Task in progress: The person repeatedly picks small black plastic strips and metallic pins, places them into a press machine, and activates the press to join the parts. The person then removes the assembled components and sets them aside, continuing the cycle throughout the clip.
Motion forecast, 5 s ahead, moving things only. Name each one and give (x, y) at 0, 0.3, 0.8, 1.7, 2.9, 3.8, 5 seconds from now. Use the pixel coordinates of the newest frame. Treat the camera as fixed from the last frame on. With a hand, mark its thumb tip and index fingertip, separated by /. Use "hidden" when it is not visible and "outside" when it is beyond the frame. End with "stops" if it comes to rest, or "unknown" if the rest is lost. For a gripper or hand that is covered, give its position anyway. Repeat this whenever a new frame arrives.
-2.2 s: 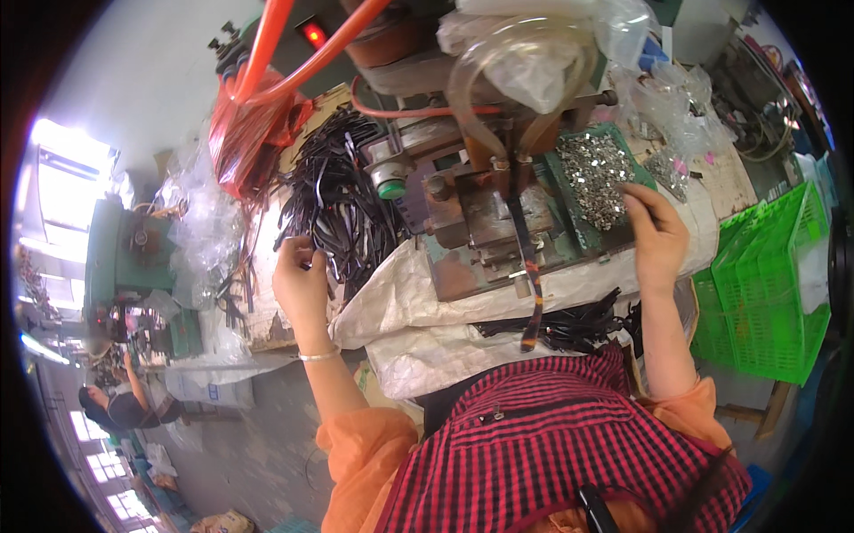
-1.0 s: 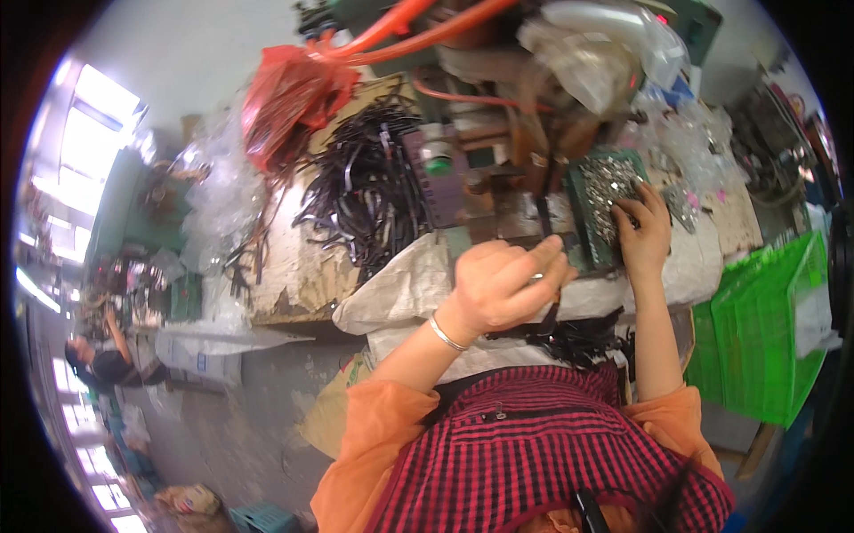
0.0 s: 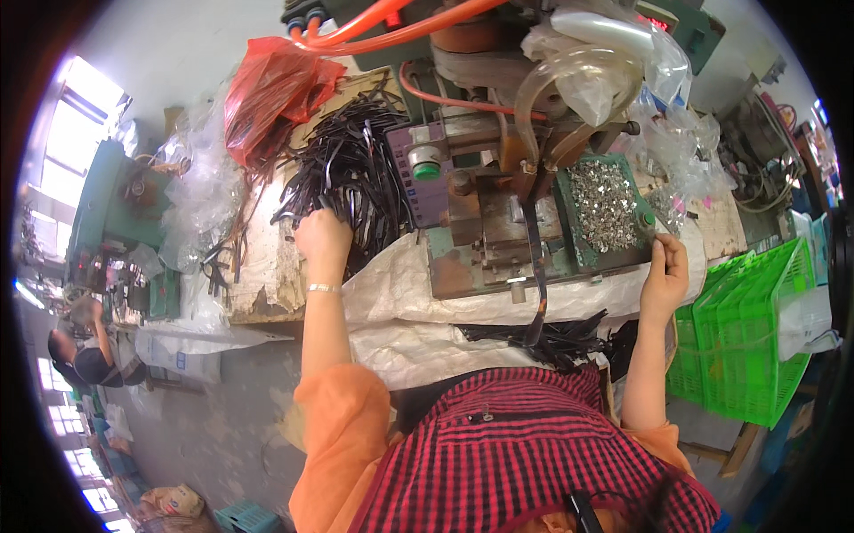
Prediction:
dark plastic eyeglass temple strip: hidden hidden (320, 238) (535, 264) (534, 268) hidden hidden
left hand: (337, 222)/(332, 227) (339, 217)/(330, 215) (287, 211)/(309, 205) (536, 258)/(543, 247) (323, 246)/(336, 229) (540, 281)/(546, 268) (405, 157)/(379, 153)
right hand: (656, 244)/(657, 236) (562, 190)/(561, 179) (533, 189)/(542, 156) (622, 198)/(623, 191) (602, 221)/(602, 203) (603, 221)/(609, 207) (606, 187)/(606, 179)

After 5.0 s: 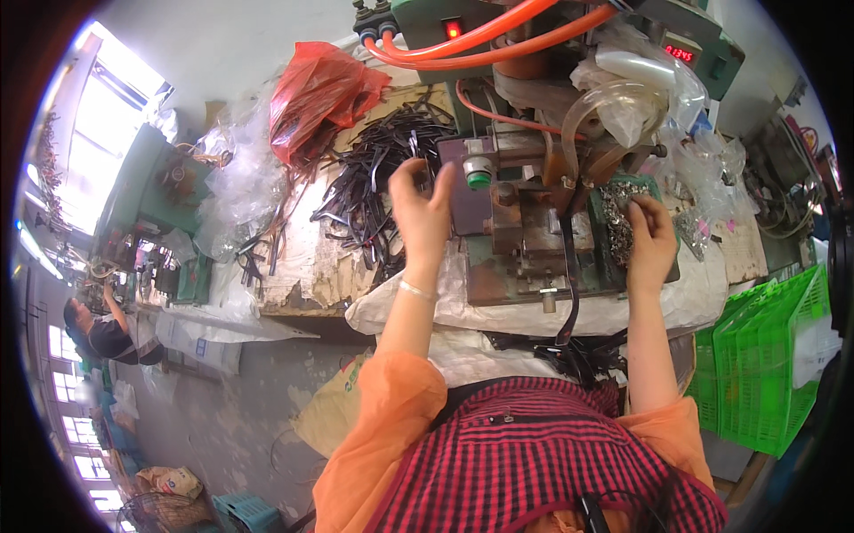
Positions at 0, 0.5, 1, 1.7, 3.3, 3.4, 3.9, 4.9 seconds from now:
dark plastic eyeglass temple strip: hidden hidden (379, 231) (565, 266) (565, 281) (565, 281) hidden hidden
dark plastic eyeglass temple strip: hidden hidden hidden hidden (371, 214) (383, 219) (558, 259) (566, 272)
left hand: (447, 170)/(422, 165) (373, 224)/(369, 220) (379, 221)/(382, 216) (557, 294)/(576, 282) (377, 208)/(384, 210) (391, 211)/(406, 213) (550, 282)/(558, 278) (491, 507)/(546, 496)
right hand: (634, 207)/(634, 200) (583, 209)/(587, 197) (564, 206)/(576, 176) (645, 222)/(646, 218) (578, 213)/(584, 195) (573, 213)/(584, 187) (633, 241)/(641, 220) (633, 219)/(635, 213)

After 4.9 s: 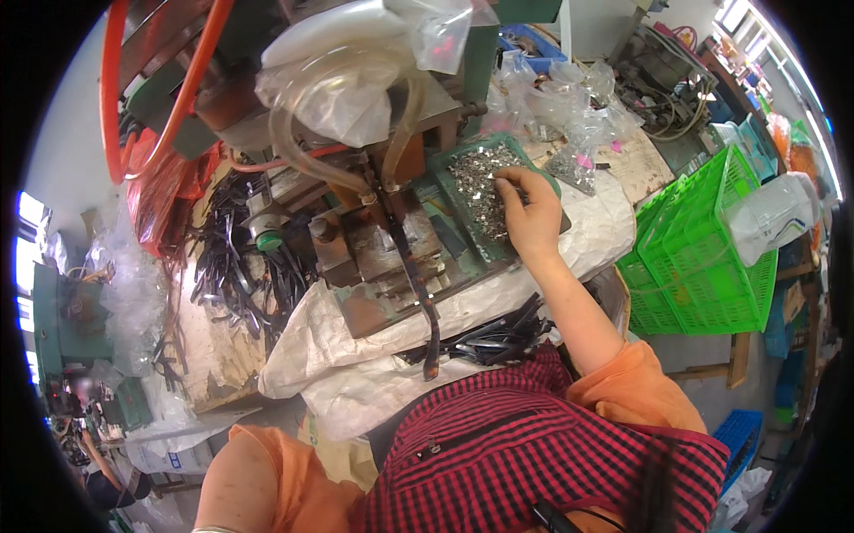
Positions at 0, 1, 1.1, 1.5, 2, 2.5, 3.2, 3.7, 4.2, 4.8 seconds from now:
dark plastic eyeglass temple strip: hidden hidden hidden (231, 255) (418, 269) (422, 280) (422, 280) (422, 280) hidden hidden
dark plastic eyeglass temple strip: hidden hidden hidden hidden hidden hidden (220, 312) (265, 276) (413, 289) (418, 281)
left hand: outside (236, 312)/(240, 302) (231, 302)/(231, 293) (236, 261)/(231, 252) (439, 283)/(437, 277) (395, 357)/(395, 348) (229, 300)/(222, 299) (274, 267)/(275, 260) (423, 312)/(416, 306) (408, 312)/(415, 300)
right hand: (502, 183)/(502, 175) (416, 209)/(421, 181) (416, 209)/(425, 179) (426, 256)/(425, 199) (510, 184)/(516, 181) (510, 179)/(513, 178) (576, 220)/(576, 209) (413, 205)/(419, 176) (412, 236)/(408, 181) (513, 184)/(520, 170)

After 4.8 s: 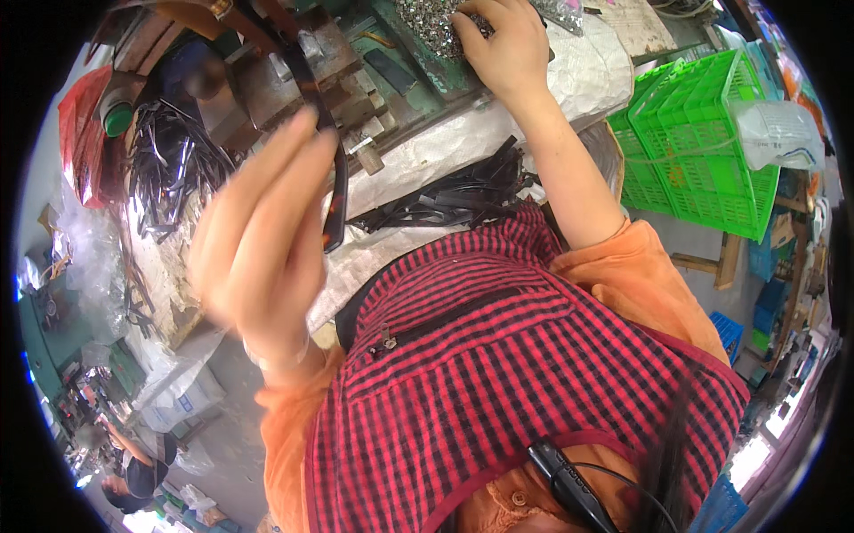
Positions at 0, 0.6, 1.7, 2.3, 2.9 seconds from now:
dark plastic eyeglass temple strip: (324, 127) (324, 127) (318, 101) hidden hidden
dark plastic eyeglass temple strip: hidden hidden (182, 194) (86, 258) (322, 111)
left hand: (320, 174)/(320, 153) (502, 463)/(540, 444) (198, 190)/(178, 199) (94, 219)/(79, 216) (352, 153)/(348, 144)
right hand: (470, 7)/outside (456, 3)/(459, 3) (294, 43)/(295, 0) (322, 34)/outside (471, 33)/(475, 19)

